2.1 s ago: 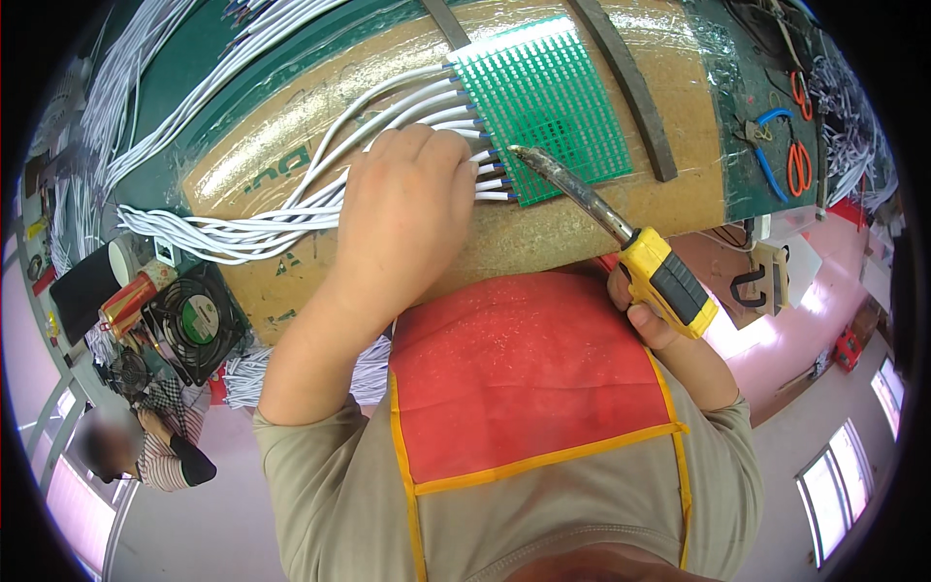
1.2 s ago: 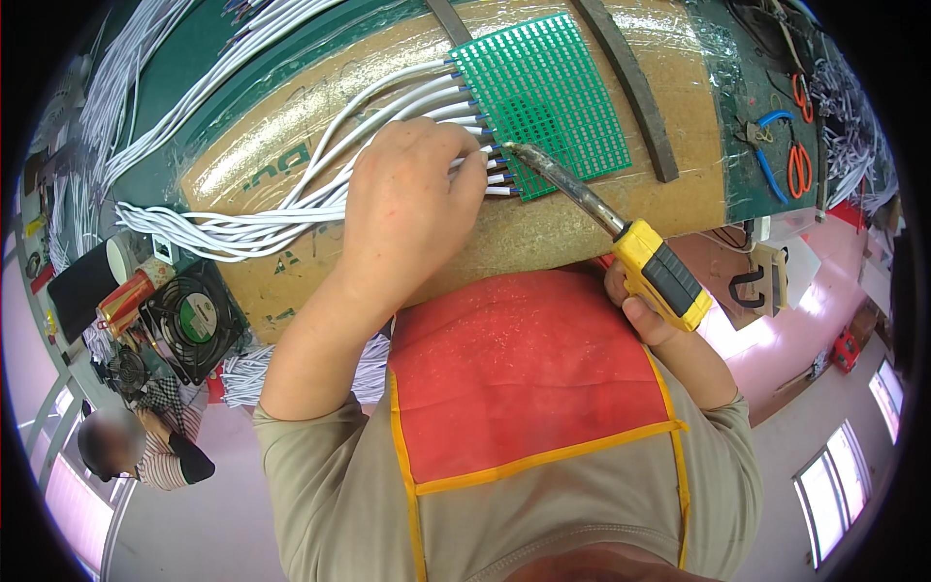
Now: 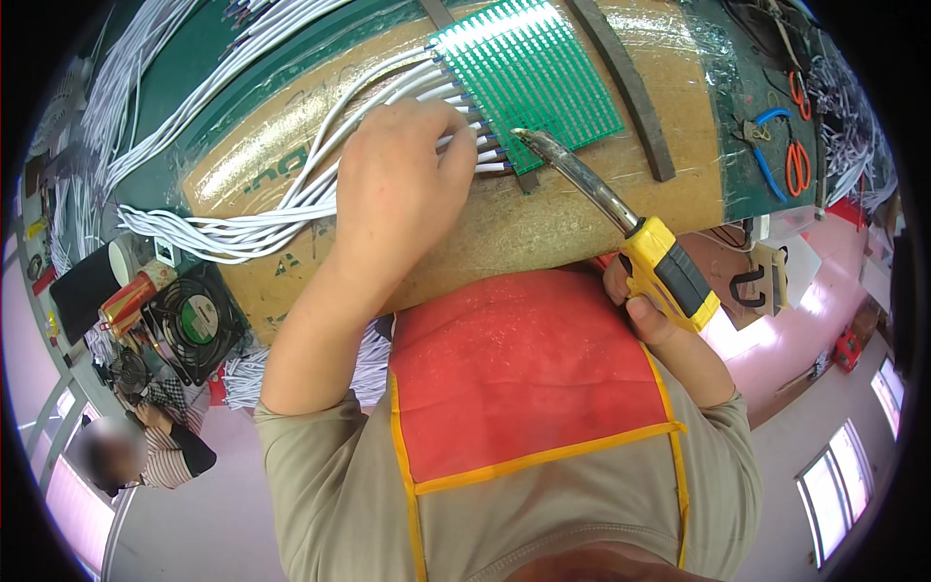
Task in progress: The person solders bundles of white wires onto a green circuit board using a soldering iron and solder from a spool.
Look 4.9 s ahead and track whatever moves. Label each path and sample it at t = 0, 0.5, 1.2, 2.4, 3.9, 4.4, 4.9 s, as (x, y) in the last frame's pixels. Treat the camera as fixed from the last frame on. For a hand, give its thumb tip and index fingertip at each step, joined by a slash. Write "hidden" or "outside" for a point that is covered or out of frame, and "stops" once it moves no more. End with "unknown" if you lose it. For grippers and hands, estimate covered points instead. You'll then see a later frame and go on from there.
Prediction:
left hand: (464, 138)/(453, 134) (466, 160)/(454, 163) (463, 156)/(457, 150) (466, 162)/(462, 158) (465, 164)/(463, 159) (466, 165)/(463, 160) (463, 191)/(465, 169)
right hand: (620, 304)/(617, 265) (617, 303)/(614, 268) (617, 302)/(612, 260) (618, 302)/(612, 272) (624, 305)/(620, 268) (621, 310)/(620, 289) (626, 311)/(624, 289)

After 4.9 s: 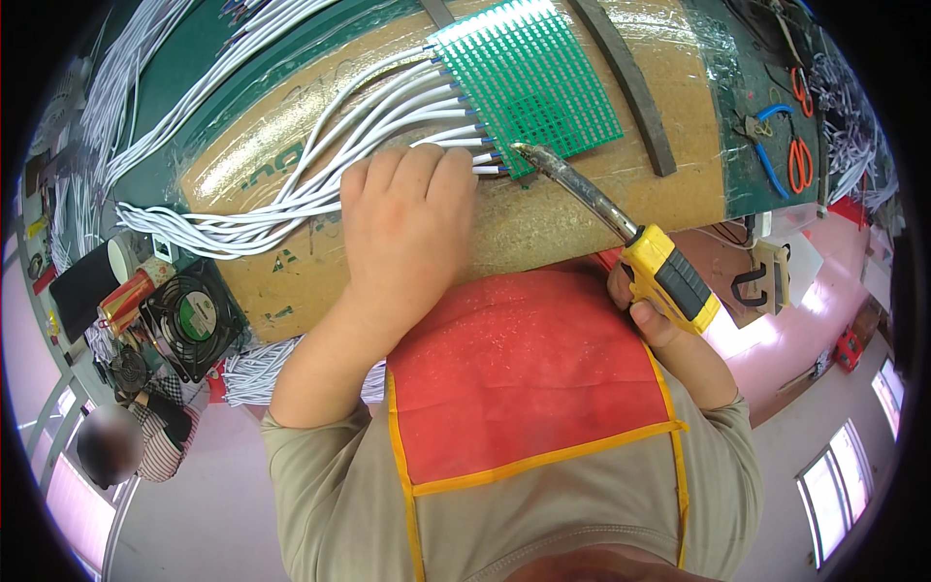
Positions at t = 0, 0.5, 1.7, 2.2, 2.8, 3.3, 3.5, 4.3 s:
yellow soldering gun: (652, 253) (652, 254) (644, 255) (656, 261) (657, 261) (656, 263) (657, 265) (647, 272)
left hand: (460, 187)/(461, 165) (470, 173)/(464, 161) (479, 176)/(462, 176) unknown
right hand: (626, 309)/(624, 286) (626, 308)/(623, 284) (619, 310)/(618, 281) (628, 315)/(625, 276) (627, 317)/(627, 282) (630, 315)/(625, 278) (629, 317)/(625, 283) (624, 320)/(629, 311)

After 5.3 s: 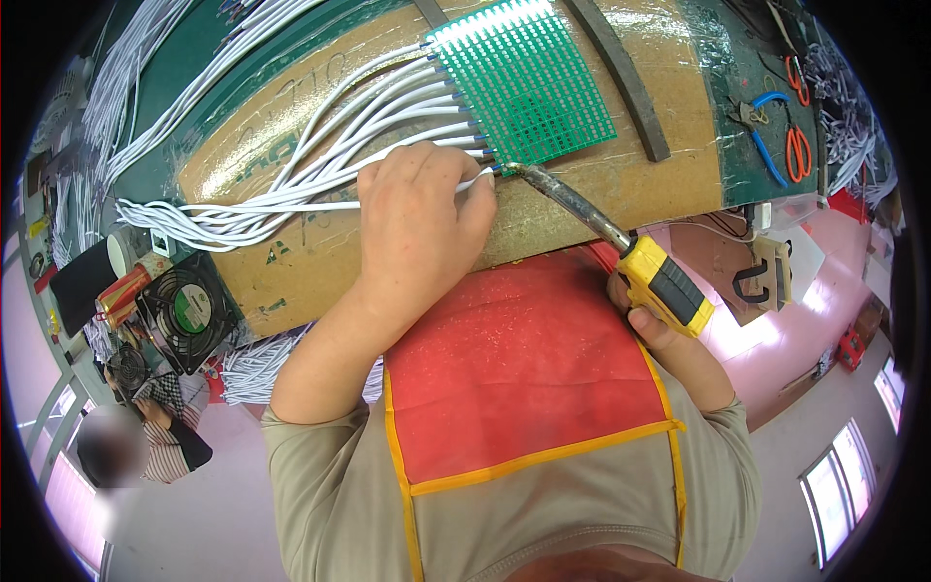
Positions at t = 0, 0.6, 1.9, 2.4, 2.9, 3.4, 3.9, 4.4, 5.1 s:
yellow soldering gun: (646, 263) (769, 63) (741, 43) stops
green circuit board: (522, 80) (522, 80) (522, 80) (522, 80) (522, 80) (532, 87) (534, 80) (533, 69) (546, 80)
bundle of white wires: (317, 180) (310, 182) (304, 197) (301, 197) (287, 199) (277, 203) (265, 215) (270, 201) (281, 196)
blue-handled cutting pliers: (756, 122) (756, 122) (756, 122) (804, 138) (801, 112) stops
left hand: (480, 181)/(465, 184) (477, 188)/(464, 186) (469, 185)/(455, 184) (467, 182)/(452, 182) (474, 186)/(460, 182) (473, 192)/(463, 190) (443, 109)/(409, 77) (438, 101)/(396, 61) (476, 98)/(446, 83)
right hand: (626, 317)/(621, 288) (783, 86)/(741, 67) (763, 148)/(774, 146) (785, 156)/(796, 160) (710, 70)/(713, 59) (545, 67)/(522, 62) (543, 83)/(522, 66) (556, 80)/(529, 56) (556, 62)/(528, 54)

